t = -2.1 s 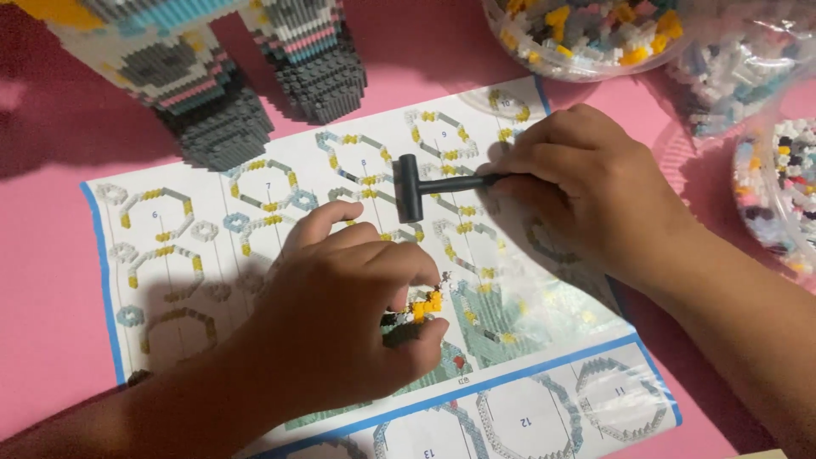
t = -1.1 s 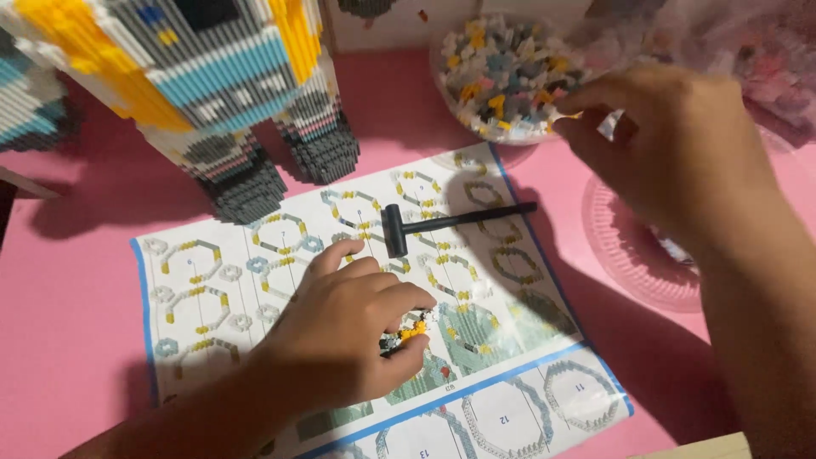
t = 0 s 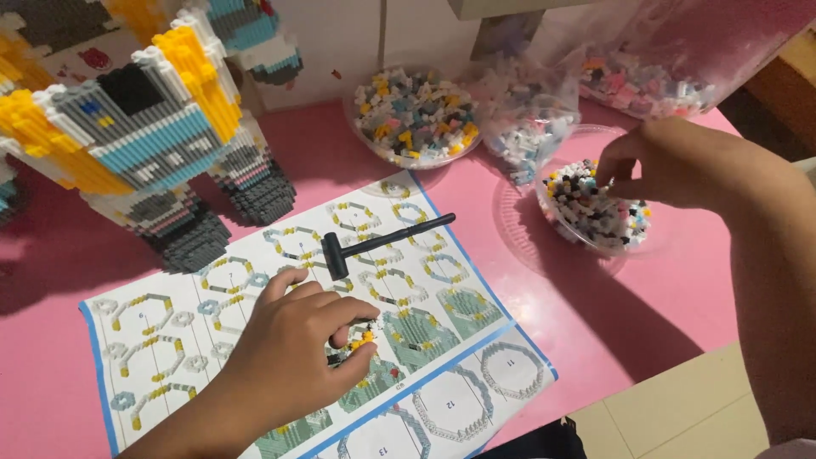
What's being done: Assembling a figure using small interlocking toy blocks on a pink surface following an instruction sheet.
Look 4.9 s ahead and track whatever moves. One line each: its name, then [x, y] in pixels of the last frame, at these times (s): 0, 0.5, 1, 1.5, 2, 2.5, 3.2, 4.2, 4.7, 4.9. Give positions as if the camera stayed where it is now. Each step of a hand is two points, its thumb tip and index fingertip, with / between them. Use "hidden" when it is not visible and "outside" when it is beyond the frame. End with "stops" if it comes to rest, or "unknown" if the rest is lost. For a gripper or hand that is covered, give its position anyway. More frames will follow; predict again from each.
left hand: [370, 345]/[375, 323] [371, 342]/[376, 320] [371, 347]/[367, 325] [363, 353]/[358, 334] [369, 355]/[364, 339] [370, 356]/[365, 337] [361, 355]/[370, 327] stops
right hand: [614, 189]/[609, 191] [617, 187]/[620, 183] [483, 293]/[462, 276] [384, 312]/[365, 294] [396, 322]/[386, 313] [393, 325]/[380, 314] [393, 319]/[373, 316] [391, 313]/[373, 289] [384, 326]/[379, 316] [382, 328]/[375, 313]

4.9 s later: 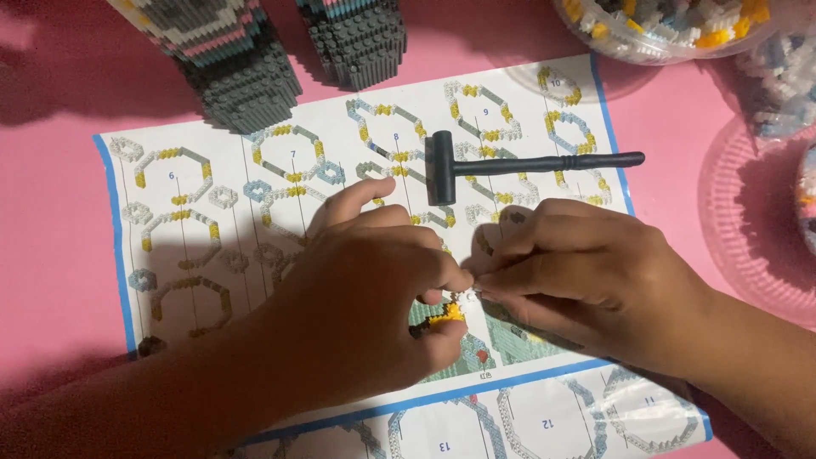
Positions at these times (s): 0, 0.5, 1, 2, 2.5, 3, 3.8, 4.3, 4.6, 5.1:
small black toy hammer: [522, 164] [522, 164] [511, 162] [551, 198] [525, 198] [520, 164] stops
small yellow, white and black block assembly: [442, 312] [443, 312] [428, 282] [419, 262] [419, 261] [418, 280] [461, 285] [447, 313] [436, 312] [438, 310]
tiny white block: [471, 293] hidden hidden [443, 247] [442, 249] hidden hidden hidden hidden hidden
left hand: [448, 322]/[464, 296] [455, 318]/[453, 309] [437, 292]/[432, 281] [425, 274]/[408, 270] [425, 273]/[411, 267] [433, 289]/[430, 277] [445, 287]/[428, 301] [463, 304]/[443, 310] [466, 310]/[452, 305] [468, 312]/[455, 297]
right hand: [485, 302]/[484, 281] [477, 303]/[479, 282] [556, 168]/[542, 141] [572, 170]/[576, 157] [573, 171]/[573, 161] [558, 161]/[550, 144] [542, 175]/[537, 135] [737, 58]/[729, 39] outside outside

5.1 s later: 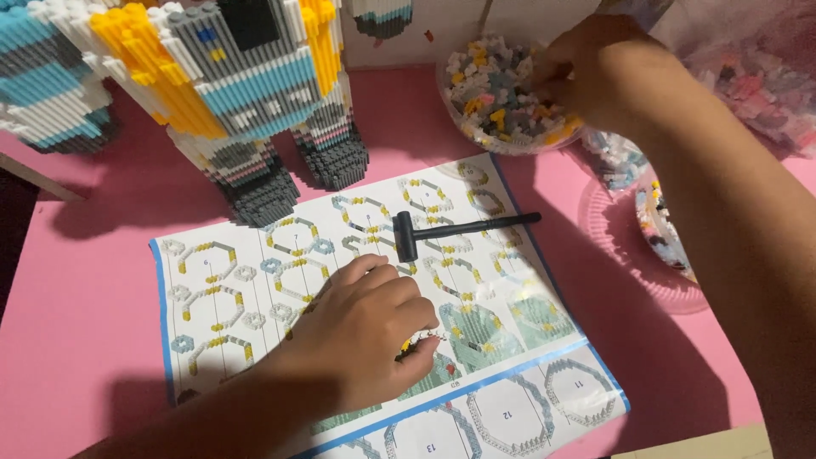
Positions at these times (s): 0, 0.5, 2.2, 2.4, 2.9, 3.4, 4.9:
small yellow, white and black block assembly: [414, 340] [417, 339] [415, 339] [409, 343] [412, 346] [409, 344] [441, 335]
tiny grayish-white block: hidden hidden hidden hidden [477, 278] [480, 273] [443, 330]
right hand: [552, 92]/[537, 91] [676, 128]/[680, 127] [632, 335]/[668, 332] [501, 331]/[516, 334] [485, 282]/[476, 270] [489, 275]/[467, 255] [455, 337]/[446, 333]

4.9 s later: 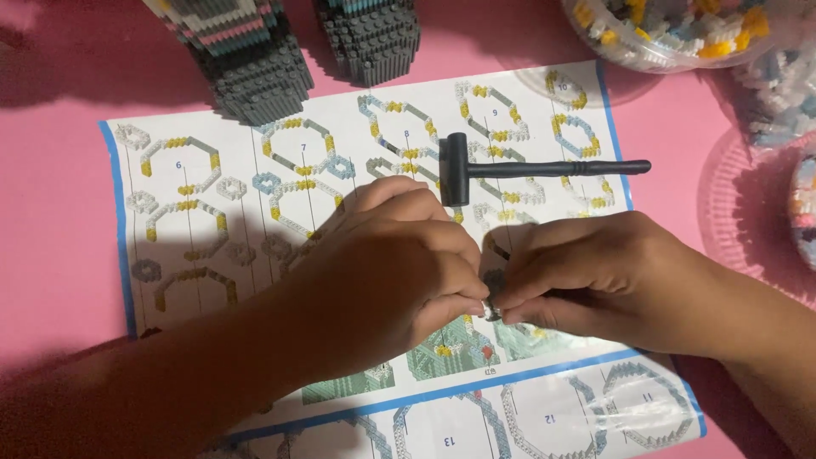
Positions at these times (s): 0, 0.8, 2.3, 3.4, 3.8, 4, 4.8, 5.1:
small black toy hammer: [532, 170] [532, 170] [519, 168] [535, 195] [537, 178] [544, 144] [516, 151] [517, 150]
small yellow, white and black block assembly: [482, 307] [481, 308] [479, 291] [421, 245] [422, 242] [420, 245] [445, 285] [456, 291]
tiny grayish-white block: [493, 311] [489, 310] [488, 293] [460, 240] [460, 236] [460, 233] [482, 266] [502, 274]
left hand: [479, 315]/[483, 302] [477, 316]/[481, 305] [472, 302]/[461, 298] [449, 246]/[431, 251] [453, 246]/[437, 244] [454, 246]/[443, 245] [469, 295]/[468, 261] [465, 285]/[481, 269]
right hand: [510, 324]/[496, 314] [503, 321]/[495, 312] [558, 214]/[531, 173] [572, 170]/[576, 160] [575, 158]/[580, 144] [576, 148]/[580, 132] [566, 149]/[550, 130] [592, 186]/[567, 138]

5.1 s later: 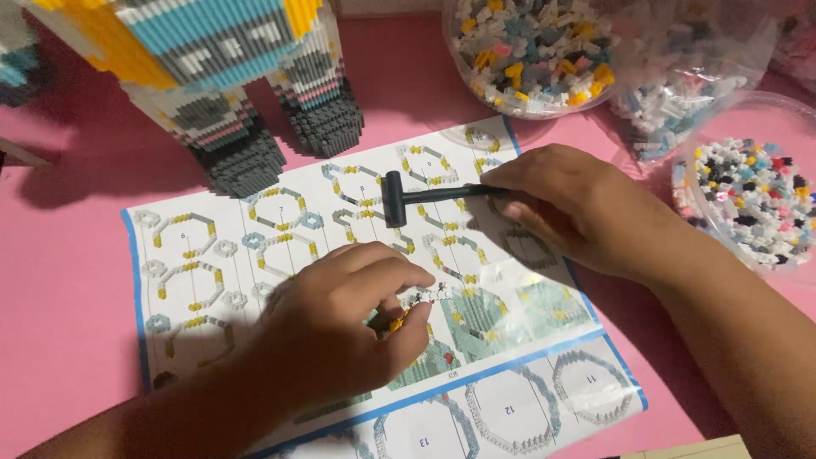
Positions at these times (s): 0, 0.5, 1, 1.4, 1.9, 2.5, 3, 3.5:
left hand: [415, 303]/[426, 288] [421, 328]/[437, 293] [419, 317]/[432, 302] [425, 314]/[435, 302] [429, 324]/[437, 300] stops
right hand: [509, 212]/[484, 179] [557, 194]/[561, 173] [739, 159]/[764, 173] [739, 117]/[759, 128] [648, 49]/[623, 68] outside [705, 15]/[679, 33] [691, 32]/[694, 42]

